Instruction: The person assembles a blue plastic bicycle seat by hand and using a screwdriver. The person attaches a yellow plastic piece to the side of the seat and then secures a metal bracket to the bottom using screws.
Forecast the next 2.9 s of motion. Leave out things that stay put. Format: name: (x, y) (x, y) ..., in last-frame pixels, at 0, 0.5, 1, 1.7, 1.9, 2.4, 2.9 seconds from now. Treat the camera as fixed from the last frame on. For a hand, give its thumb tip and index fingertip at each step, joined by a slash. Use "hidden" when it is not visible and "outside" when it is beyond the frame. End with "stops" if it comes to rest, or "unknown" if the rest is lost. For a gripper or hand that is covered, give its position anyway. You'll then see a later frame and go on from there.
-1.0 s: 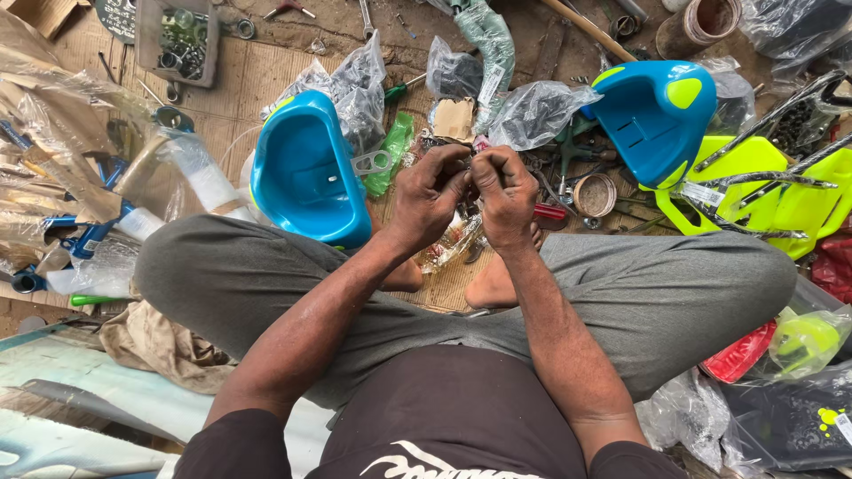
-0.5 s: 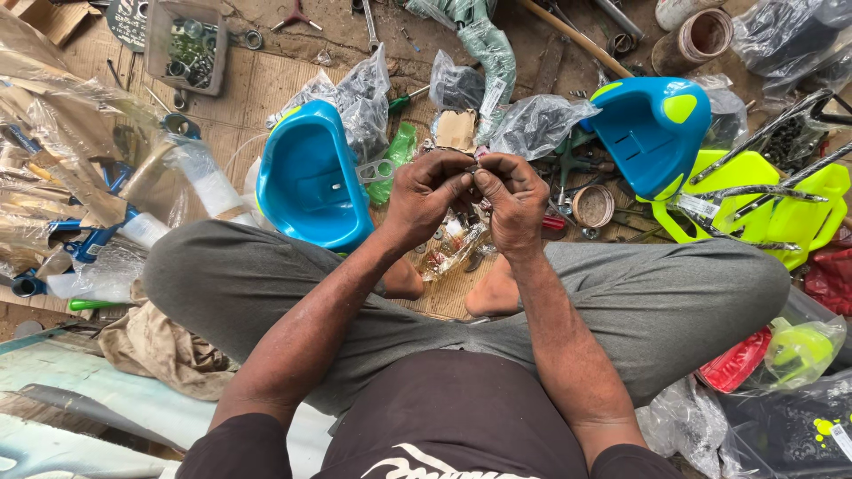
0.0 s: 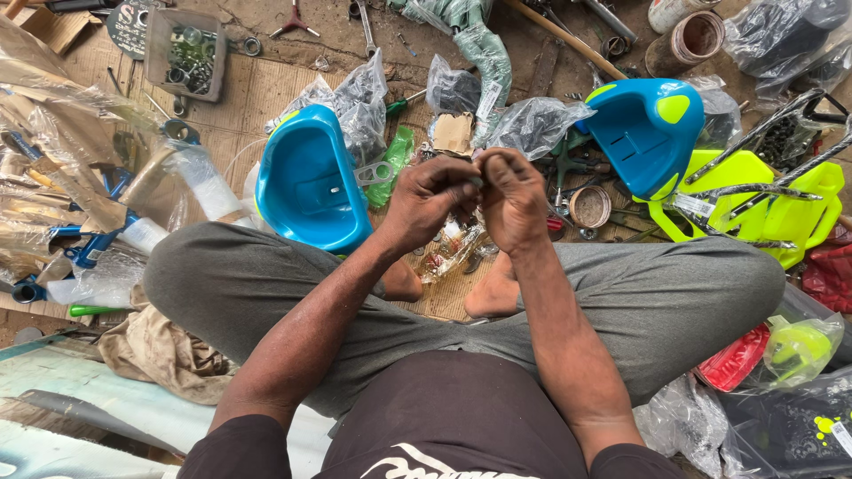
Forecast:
small metal screw: (472, 178) (472, 192) (471, 185) hidden hidden hidden (444, 149)
left hand: (471, 187)/(476, 177) (465, 196)/(464, 191) (464, 188)/(465, 182) (460, 164)/(460, 155) (452, 169)/(452, 159) (444, 161)/(444, 150) (435, 150)/(430, 131)
right hand: (496, 164)/(484, 156) (489, 181)/(473, 169) (484, 178)/(465, 165) (447, 233)/(443, 218) (439, 212)/(444, 204) (472, 147)/(466, 133) (456, 154)/(452, 137)

